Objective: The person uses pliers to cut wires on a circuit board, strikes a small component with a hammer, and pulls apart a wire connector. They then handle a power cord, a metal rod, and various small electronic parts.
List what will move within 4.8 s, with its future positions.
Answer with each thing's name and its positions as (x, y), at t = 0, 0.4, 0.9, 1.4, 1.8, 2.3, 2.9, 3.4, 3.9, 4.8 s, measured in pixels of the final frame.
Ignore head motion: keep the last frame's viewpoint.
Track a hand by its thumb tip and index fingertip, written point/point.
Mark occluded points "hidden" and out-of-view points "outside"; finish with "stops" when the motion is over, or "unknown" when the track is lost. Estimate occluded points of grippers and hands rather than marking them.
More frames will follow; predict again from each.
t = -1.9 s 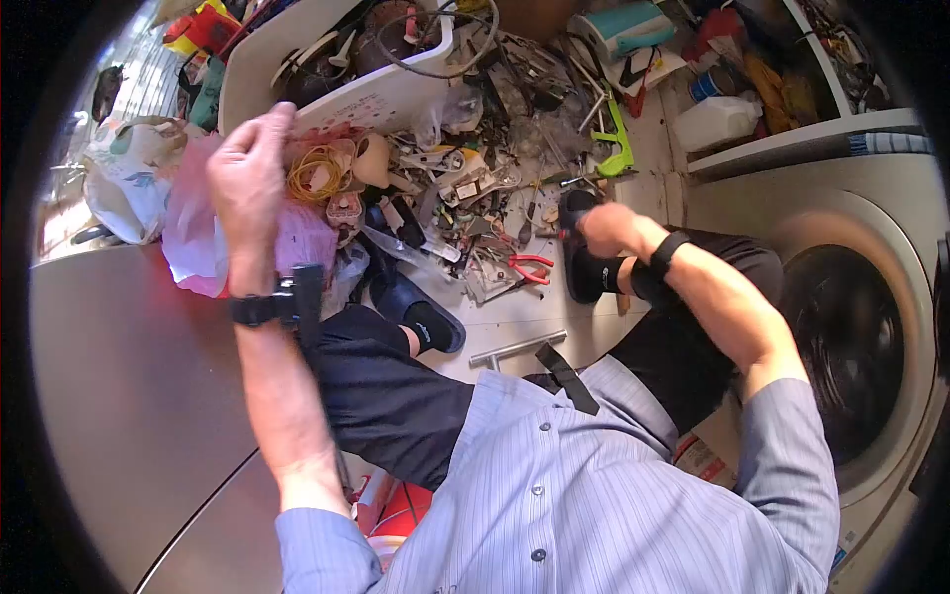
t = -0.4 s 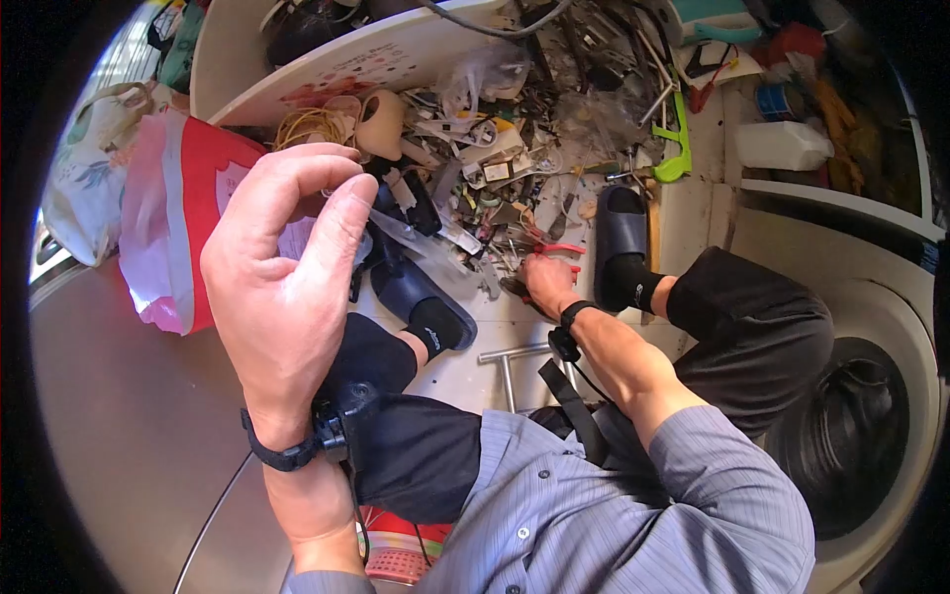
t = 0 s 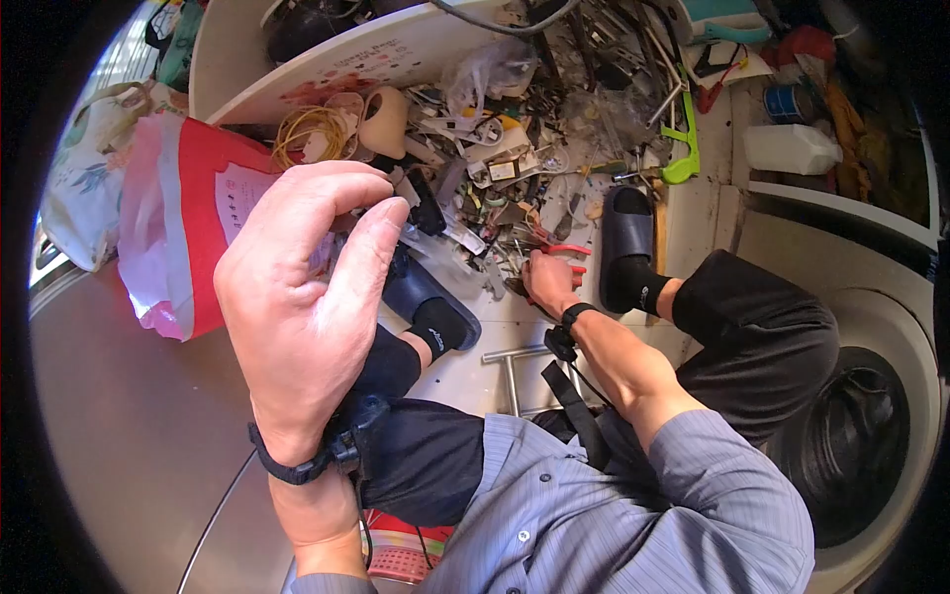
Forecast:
wooden-handled hammer: (659, 238) (659, 238) (659, 238) (659, 238) (668, 223) (663, 209) (693, 254) (660, 245) (644, 225) (635, 227)
small dark coil component: hidden (539, 216) (580, 436) (674, 272) (610, 195) (607, 217) (614, 207) (614, 204) (597, 204) (604, 211)
left hand: (382, 210)/(374, 195) (386, 195)/(386, 181) (553, 462)/(610, 387) (658, 265)/(693, 256) (612, 200)/(610, 187) (610, 224)/(607, 217) (616, 208)/(614, 203) (613, 209)/(612, 197) (595, 215)/(598, 197) (601, 213)/(601, 198)
right hand: (530, 265)/(537, 266) (537, 223)/(545, 221) (590, 457)/(619, 440) (757, 196)/(738, 183) (661, 261)/(672, 251) (659, 230)/(668, 226) (681, 277)/(686, 273) (651, 264)/(656, 261) (639, 246)/(645, 237) (636, 245)/(644, 245)

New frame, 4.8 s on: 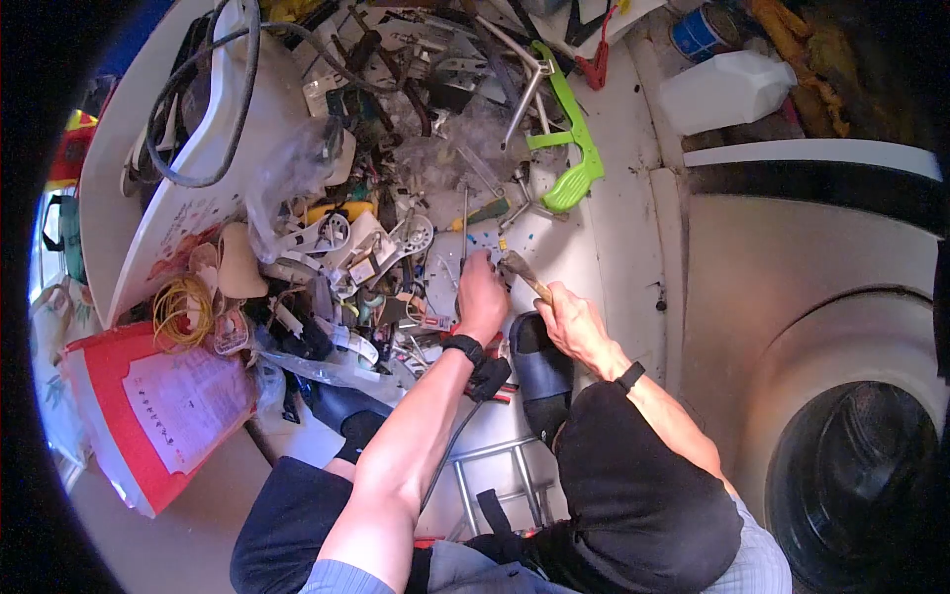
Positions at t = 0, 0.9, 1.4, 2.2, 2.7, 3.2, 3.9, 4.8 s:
wooden-handled hammer: (533, 282) (533, 286) (565, 287) (546, 280) (537, 281) (567, 276) (547, 269) hidden
small dark coil component: (496, 270) (492, 270) (502, 265) (499, 268) (498, 264) (501, 263) (457, 279) outside
left hand: (492, 274)/(488, 256) (490, 275)/(486, 255) (507, 270)/(504, 257) (503, 270)/(500, 261) (504, 268)/(498, 259) (505, 265)/(503, 256) (453, 266)/(459, 262) outside
right hand: (542, 303)/(553, 299) (542, 306)/(554, 302) (566, 312)/(578, 313) (545, 300)/(558, 297) (544, 302)/(557, 298) (559, 302)/(567, 311) (550, 297)/(570, 291) outside

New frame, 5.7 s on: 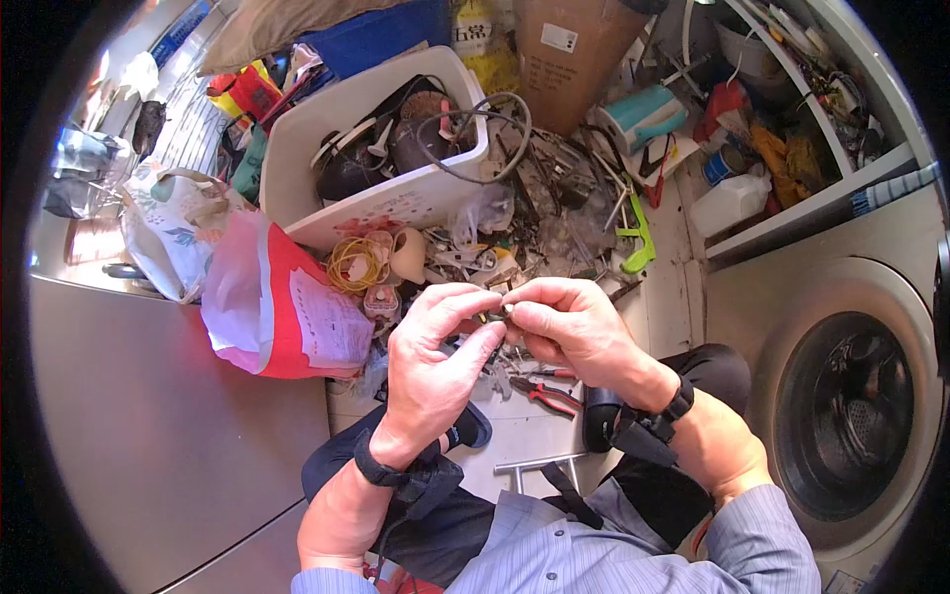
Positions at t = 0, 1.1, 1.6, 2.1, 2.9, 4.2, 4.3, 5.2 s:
small dark coil component: (497, 313) (516, 318) (517, 322) (512, 314) (522, 319) (533, 327) (536, 320) (543, 322)
thin copper wire bundle: hidden hidden hidden (538, 307) (548, 309) (576, 299) (574, 282) (577, 320)
left hand: (495, 328)/(493, 293) (514, 336)/(515, 312) (508, 327)/(514, 314) (497, 318)/(501, 312) (510, 322)/(513, 317) (519, 336)/(522, 330) (520, 325)/(522, 319) (530, 327)/(532, 319)
right hand: (517, 309)/(501, 311) (525, 318)/(519, 338) (531, 318)/(517, 334) (553, 306)/(539, 299) (536, 319)/(531, 319) (553, 302)/(546, 309) (572, 280)/(562, 287) (559, 333)/(556, 320)

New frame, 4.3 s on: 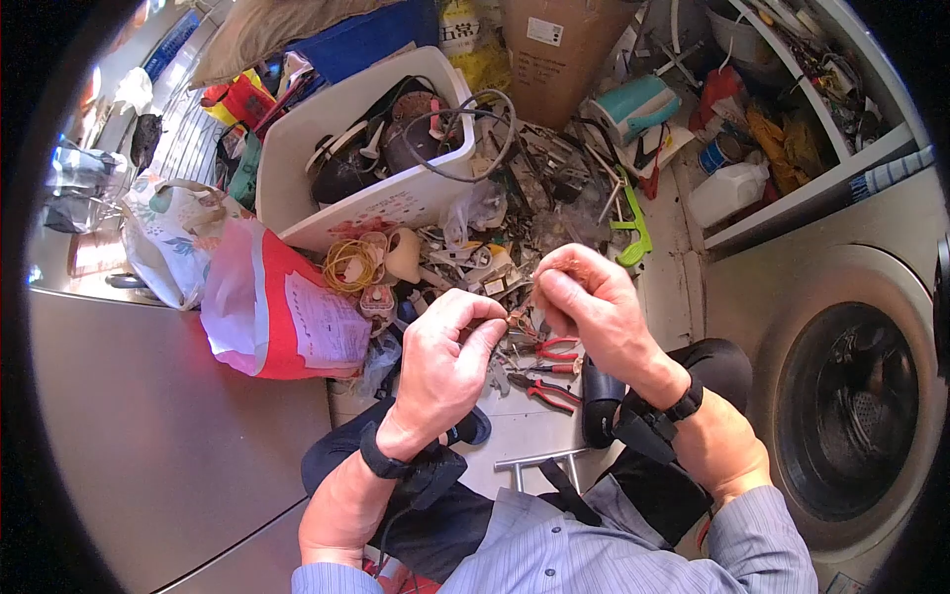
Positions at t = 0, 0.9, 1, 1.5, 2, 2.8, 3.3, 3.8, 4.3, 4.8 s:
small dark coil component: (511, 318) (518, 320) (521, 320) (513, 315) (522, 322) (525, 327) (528, 324) (526, 323) (531, 321) (542, 293)
thin copper wire bundle: (546, 279) (554, 317) (556, 319) (557, 305) (576, 285) (687, 211) (567, 309) (553, 326) (562, 319) (547, 276)
left hand: (495, 324)/(497, 317) (505, 326)/(507, 317) (510, 328)/(510, 319) (504, 321)/(503, 312) (512, 332)/(513, 323) (515, 332)/(514, 323) (513, 333)/(515, 322) (519, 324)/(526, 320) (521, 324)/(526, 321) (544, 302)/(558, 291)
right hand: (544, 277)/(535, 284) (535, 331)/(533, 318) (538, 330)/(538, 317) (539, 310)/(545, 303) (553, 285)/(558, 281) (665, 195)/(656, 200) (545, 326)/(535, 296) (540, 333)/(544, 324) (542, 335)/(544, 320) (566, 285)/(543, 289)

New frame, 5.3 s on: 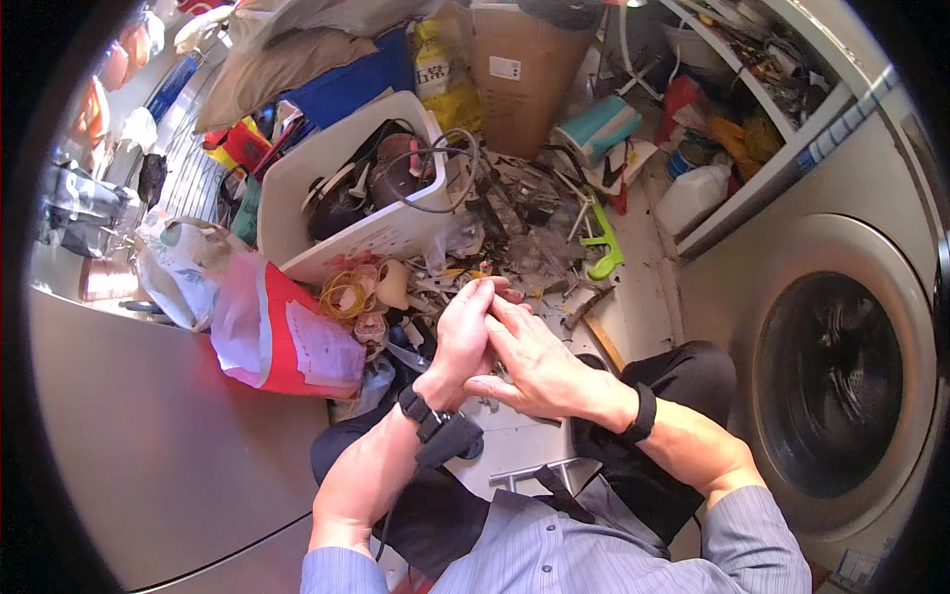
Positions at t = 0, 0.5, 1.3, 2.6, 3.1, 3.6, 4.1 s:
left hand: (483, 280)/(505, 279) (524, 311)/(525, 321) (567, 327)/(571, 332) (575, 326)/(572, 334) (576, 325)/(576, 335) (577, 325)/(577, 335) (569, 315)/(570, 322)
right hand: (476, 380)/(481, 304) (666, 289)/(662, 272) (609, 335)/(612, 330) (607, 334)/(610, 325) (609, 339)/(613, 332) (605, 343)/(611, 338) (597, 330)/(602, 334)

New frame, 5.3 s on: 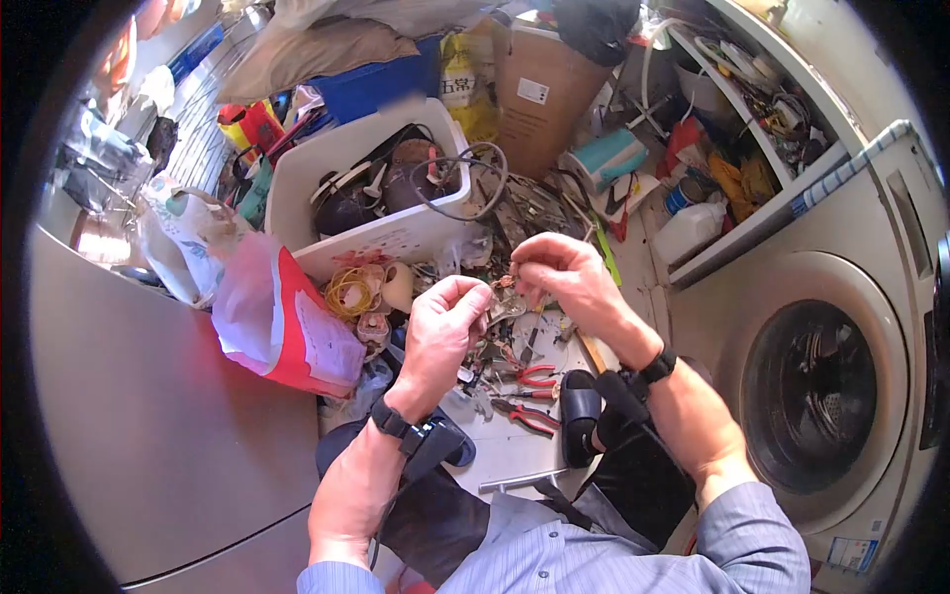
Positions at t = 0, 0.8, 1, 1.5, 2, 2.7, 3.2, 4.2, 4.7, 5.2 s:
small dark coil component: (488, 287) (476, 275) (469, 275) (479, 269) (476, 269) (489, 277) (477, 261) (499, 278) hidden hidden
thin copper wire bundle: (505, 279) (478, 271) (472, 273) (480, 264) (479, 265) (484, 264) (478, 258) (506, 265) (487, 290) (493, 307)
left hand: (485, 286)/(489, 293) (474, 273)/(479, 279) (466, 271)/(476, 279) (471, 264)/(478, 272) (465, 264)/(472, 267) (480, 266)/(486, 277) (474, 265)/(479, 274) (486, 277)/(500, 273) (477, 267)/(511, 268) (478, 268)/(510, 270)
right hand: (518, 274)/(508, 268) (486, 281)/(477, 272) (503, 265)/(494, 254) (509, 264)/(509, 263) (502, 281)/(501, 273) (501, 279)/(499, 274) (509, 279)/(507, 257) (525, 265)/(513, 257) (522, 279)/(517, 269) (502, 307)/(496, 284)

